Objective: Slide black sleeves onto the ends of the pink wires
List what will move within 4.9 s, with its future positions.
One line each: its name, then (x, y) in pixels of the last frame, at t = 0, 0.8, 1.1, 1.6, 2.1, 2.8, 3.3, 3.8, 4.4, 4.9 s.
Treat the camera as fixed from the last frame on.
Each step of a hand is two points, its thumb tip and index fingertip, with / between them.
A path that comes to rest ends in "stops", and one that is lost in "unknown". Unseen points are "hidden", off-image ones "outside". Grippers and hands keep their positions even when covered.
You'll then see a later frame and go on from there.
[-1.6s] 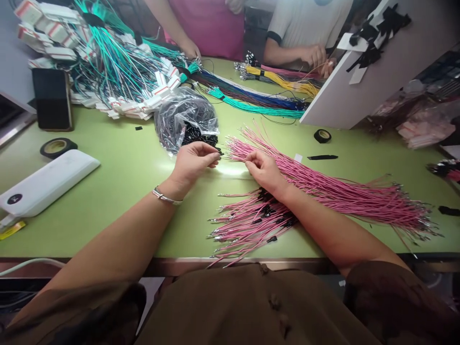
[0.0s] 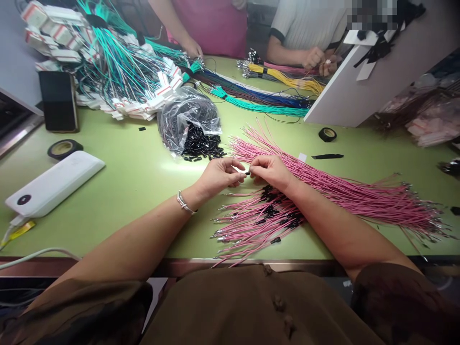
pink wire: (244, 172) (251, 191) hidden hidden hidden hidden hidden hidden hidden hidden
pink wire: hidden (252, 160) (243, 164) (244, 165) (247, 164) (244, 171) (249, 174) (252, 193) hidden hidden
black sleeve: hidden hidden hidden (221, 152) (232, 161) (237, 170) (245, 173) hidden hidden hidden
pink wire: hidden hidden hidden hidden hidden hidden hidden (256, 154) (251, 158) (247, 162)
left hand: (249, 176)/(244, 173) (246, 194)/(246, 197) (217, 158)/(221, 157) (214, 159)/(224, 153) (235, 163)/(231, 160) (239, 172)/(240, 170) (243, 170)/(243, 160) (246, 195)/(248, 199) (219, 154)/(224, 154) (218, 151)/(222, 148)
right hand: (250, 169)/(251, 173) (254, 168)/(250, 166) (244, 167)/(244, 168) (245, 166)/(245, 169) (249, 168)/(252, 172) (248, 173)/(248, 177) (244, 174)/(242, 175) (258, 160)/(257, 162) (254, 159)/(248, 161) (249, 164)/(248, 171)

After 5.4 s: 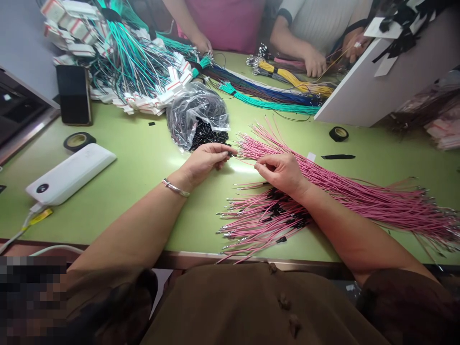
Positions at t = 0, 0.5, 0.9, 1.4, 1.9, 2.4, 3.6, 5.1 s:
pink wire: (253, 166) (254, 161) (250, 168) (250, 168) (255, 172) (258, 193) hidden hidden
black sleeve: (234, 154) (233, 160) (235, 163) (243, 167) (250, 171) hidden hidden hidden
pink wire: hidden hidden hidden hidden hidden hidden (282, 144) (258, 163)
black sleeve: hidden hidden hidden hidden hidden hidden (229, 147) (244, 159)
left hand: (232, 156)/(236, 154) (235, 162)/(238, 160) (239, 166)/(237, 163) (244, 170)/(245, 167) (252, 173)/(252, 151) (247, 192)/(254, 198) (227, 153)/(230, 154) (247, 158)/(240, 158)
right hand: (258, 165)/(256, 170) (259, 163)/(257, 168) (256, 169)/(253, 173) (252, 169)/(255, 175) (248, 174)/(247, 173) (267, 164)/(266, 166) (278, 145)/(280, 150) (262, 167)/(259, 171)

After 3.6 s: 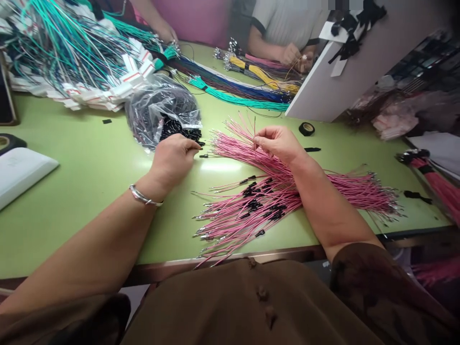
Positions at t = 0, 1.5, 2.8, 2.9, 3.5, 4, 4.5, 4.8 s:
pink wire: (254, 140) (233, 161) (233, 168) (235, 170) (246, 191) hidden hidden hidden
black sleeve: (201, 145) (217, 157) (230, 167) (239, 170) hidden hidden hidden hidden
pink wire: hidden hidden hidden hidden hidden (242, 155) (229, 165) (230, 162)
left hand: (199, 152)/(203, 152) (220, 156)/(214, 156) (229, 165)/(229, 161) (228, 168)/(232, 165) (242, 200)/(247, 206) (214, 160)/(216, 164) (204, 160)/(206, 163) (204, 159)/(208, 162)
right hand: (250, 141)/(253, 146) (237, 164)/(234, 168) (231, 167)/(233, 172) (238, 170)/(240, 175) (252, 164)/(256, 170) (244, 151)/(244, 155) (232, 166)/(232, 167) (235, 165)/(232, 166)

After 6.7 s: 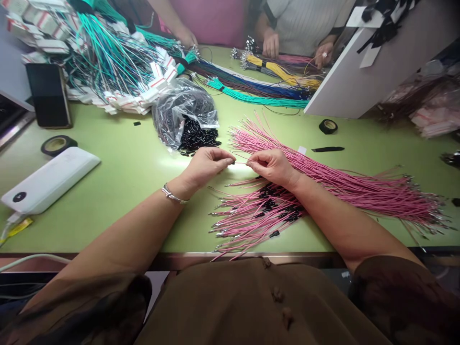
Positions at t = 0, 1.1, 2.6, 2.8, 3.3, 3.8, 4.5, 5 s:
pink wire: (244, 163) (251, 171) hidden hidden hidden hidden hidden hidden
black sleeve: (234, 161) (258, 172) hidden hidden hidden hidden hidden hidden
black sleeve: hidden hidden (226, 157) (227, 158) (229, 158) (234, 159) (237, 159) (241, 165)
left hand: (236, 160)/(235, 160) (240, 172)/(244, 171) (230, 152)/(225, 153) (231, 153)/(226, 155) (232, 154)/(227, 156) (237, 158)/(233, 156) (242, 160)/(235, 161) (244, 160)/(242, 154)
right hand: (249, 163)/(249, 166) (261, 174)/(262, 175) (246, 166)/(248, 171) (246, 167)/(249, 172) (247, 167)/(249, 172) (248, 163)/(248, 168) (245, 161)/(250, 167) (239, 165)/(243, 163)

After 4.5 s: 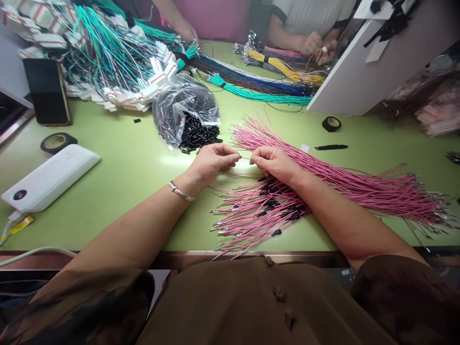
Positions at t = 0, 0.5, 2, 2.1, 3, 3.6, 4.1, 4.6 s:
pink wire: hidden hidden (251, 154) (247, 160) (248, 166) (253, 154) (254, 153) (252, 158)
black sleeve: hidden hidden hidden hidden (206, 152) (225, 149) (235, 157) (235, 158)
left hand: (244, 158)/(237, 159) (246, 158)/(244, 152) unknown
right hand: (247, 159)/(252, 165) (241, 163)/(245, 162) (253, 156)/(254, 155) (250, 162)/(252, 160) (250, 164)/(253, 168) (253, 158)/(256, 163) stops

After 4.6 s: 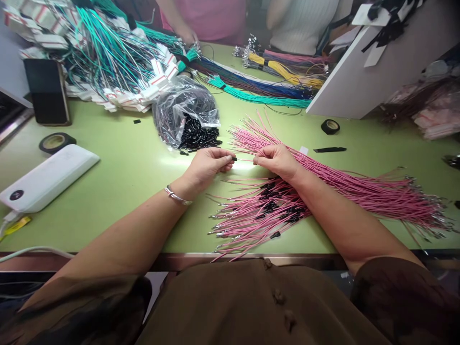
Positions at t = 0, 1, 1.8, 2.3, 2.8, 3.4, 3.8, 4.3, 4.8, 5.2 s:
pink wire: (252, 160) (252, 172) hidden hidden hidden hidden hidden hidden hidden hidden
black sleeve: (234, 159) (260, 173) hidden hidden hidden hidden hidden hidden hidden hidden
pink wire: hidden hidden (252, 157) (251, 159) (248, 162) (245, 163) (256, 172) hidden hidden hidden
black sleeve: hidden hidden (212, 152) (234, 157) (238, 161) (243, 161) (269, 174) hidden hidden hidden
black sleeve: hidden hidden hidden hidden hidden hidden hidden hidden (187, 153) (197, 142)
left hand: (237, 159)/(236, 157) (245, 172)/(248, 167) (209, 152)/(211, 155) (229, 159)/(230, 161) (232, 159)/(235, 163) (245, 164)/(241, 163) (239, 168)/(244, 167) (230, 181)/(237, 186) (185, 156)/(185, 158) (197, 149)/(201, 147)
right hand: (253, 162)/(259, 166) (261, 178)/(261, 178) (253, 161)/(255, 161) (252, 162)/(256, 162) (251, 166)/(253, 166) (244, 167)/(245, 168) (272, 173)/(274, 173) (243, 164)/(247, 167) stops

